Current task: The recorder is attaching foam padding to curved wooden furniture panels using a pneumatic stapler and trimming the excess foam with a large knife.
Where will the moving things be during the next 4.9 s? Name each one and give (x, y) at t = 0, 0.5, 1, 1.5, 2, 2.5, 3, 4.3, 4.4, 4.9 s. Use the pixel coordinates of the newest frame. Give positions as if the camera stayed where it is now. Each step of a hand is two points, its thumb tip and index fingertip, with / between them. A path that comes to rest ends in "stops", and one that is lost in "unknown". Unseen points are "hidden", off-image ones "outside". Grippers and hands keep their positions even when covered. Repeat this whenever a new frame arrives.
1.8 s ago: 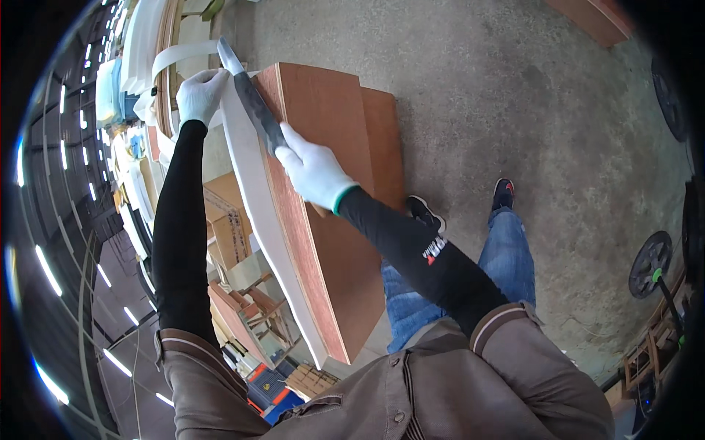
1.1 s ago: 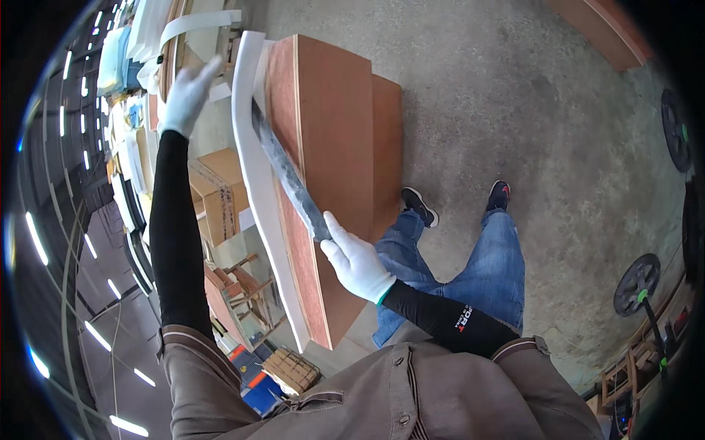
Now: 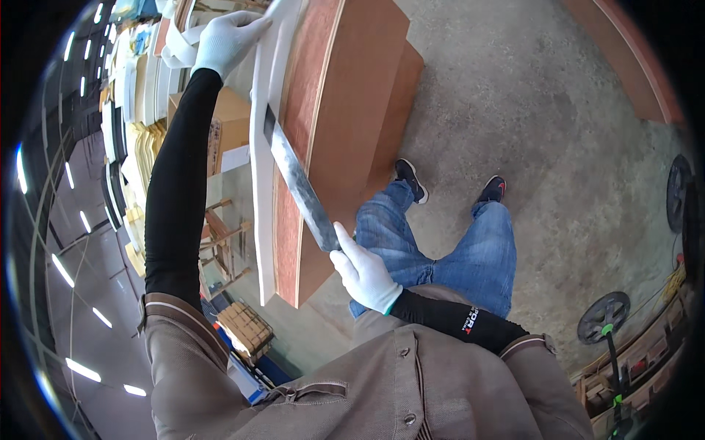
large knife with wooden handle: (306, 198) (295, 176) (304, 224) (298, 213) (295, 221) (306, 234) (282, 222) (302, 262) (291, 256) (279, 255)
white foam offcut strip: (284, 13) (286, 60) (271, 77) (281, 104) (278, 121) (278, 129) (274, 133) (273, 147) (276, 146) (291, 126)
left hand: (265, 24)/(256, 21) (256, 115)/(248, 115) (256, 110)/(250, 107) (257, 173)/(252, 169) (254, 171)/(250, 169) (255, 200)/(250, 195) (248, 197)/(245, 195) (251, 224)/(249, 222) (250, 225)/(249, 223) (255, 249)/(253, 241)
right hand: (335, 256)/(338, 221) (324, 230)/(327, 198) (330, 265)/(330, 233) (335, 265)/(334, 234) (329, 263)/(327, 235) (349, 281)/(343, 251) (311, 259)/(309, 233) (337, 290)/(333, 266) (323, 283)/(320, 259) (301, 276)/(299, 251)

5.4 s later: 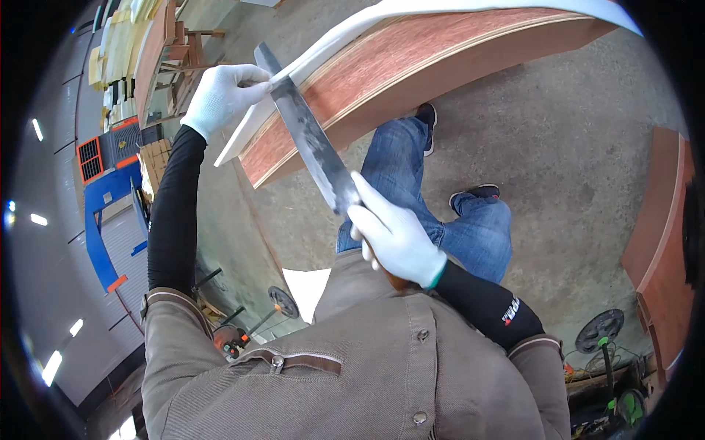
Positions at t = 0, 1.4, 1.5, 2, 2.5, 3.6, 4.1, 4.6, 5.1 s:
large knife with wooden handle: (322, 159) (263, 141) (260, 143) (275, 178) (246, 159) (238, 195) (289, 144) (567, 228) (562, 232)
white foam offcut strip: (430, 5) (439, 18) (433, 19) (422, 25) (415, 31) (410, 33) outside (89, 159) hidden
left hand: (266, 86)/(264, 80) (242, 116)/(241, 104) (237, 124)/(234, 110) (240, 129)/(239, 122) (232, 143)/(230, 132) (219, 144)/(220, 138) (101, 30)/(108, 28) (242, 175)/(231, 179) (256, 149)/(259, 144)
right hand: (355, 212)/(353, 182) (274, 162)/(280, 139) (275, 165)/(283, 142) (319, 214)/(320, 186) (266, 177)/(271, 158) (267, 223)/(269, 194) (412, 190)/(386, 157) (535, 312)/(550, 295) (565, 282)/(572, 264)

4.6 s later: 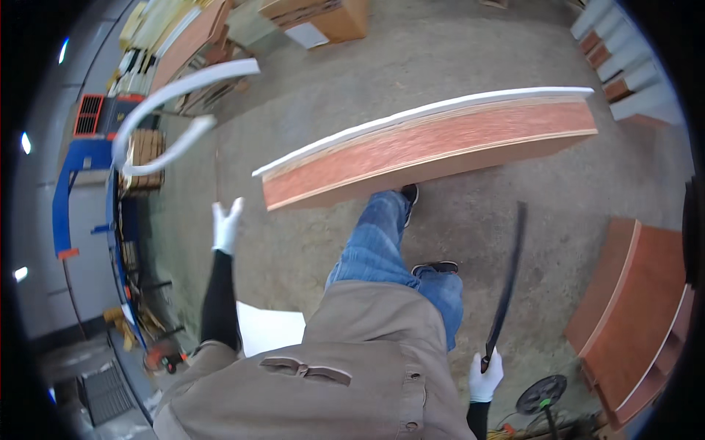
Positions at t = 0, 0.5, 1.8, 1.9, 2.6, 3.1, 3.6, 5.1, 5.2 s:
large knife with wooden handle: (508, 288) (506, 295) (492, 314) (472, 330) (449, 246) (423, 242) stops
white foam offcut strip: (132, 119) (522, 164) stops
glue spray gun with green strap: hidden hidden (312, 193) (312, 193) (312, 193) (312, 193) (324, 241) (589, 215) (587, 213)
curved wooden panel with foam padding: (424, 148) (398, 156) (374, 172) (374, 174) (335, 188) (345, 148) (348, 155) (439, 168) (435, 171)
left hand: (239, 202)/(222, 201) (262, 183)/(263, 179) (270, 186)/(268, 171) (272, 184)/(271, 168) (226, 179)/(229, 169) (217, 167)/(219, 155) (247, 172)/(252, 157) (260, 190)/(266, 187) (257, 191)/(264, 188)
right hand: (478, 356)/(491, 343) (503, 337)/(510, 323) (480, 319)/(498, 311) (472, 320)/(489, 311) (423, 256)/(432, 249) (321, 188)/(322, 175) (331, 241)/(336, 240) (605, 194)/(606, 193) (605, 192)/(605, 191)

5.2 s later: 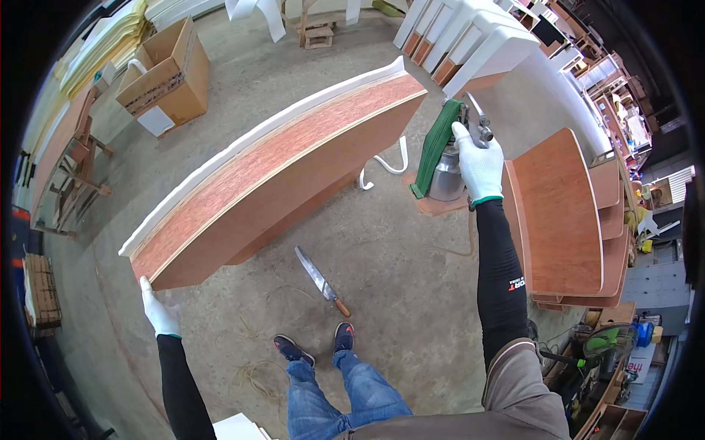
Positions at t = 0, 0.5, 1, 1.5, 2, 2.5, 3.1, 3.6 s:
glue spray gun with green strap: (449, 154) (420, 166) (369, 198) (295, 240) (223, 282) (175, 318) (319, 291) (396, 294)
curved wooden panel with foam padding: (281, 181) (276, 182) (262, 192) (251, 200) (232, 205) (238, 201) (250, 204) (221, 210)
left hand: (140, 280)/(148, 279) (142, 279)/(149, 276) (144, 276)/(151, 272) (147, 275)/(156, 271) (150, 270)/(160, 267) (152, 267)/(161, 265) (143, 258)/(152, 254) (102, 257)/(95, 247)
right hand: (456, 127)/(458, 129) (426, 139)/(429, 138) (377, 173)/(381, 166) (301, 218)/(311, 209) (233, 264)/(240, 248) (187, 306)/(191, 288) (339, 293)/(347, 278) (401, 298)/(403, 295)

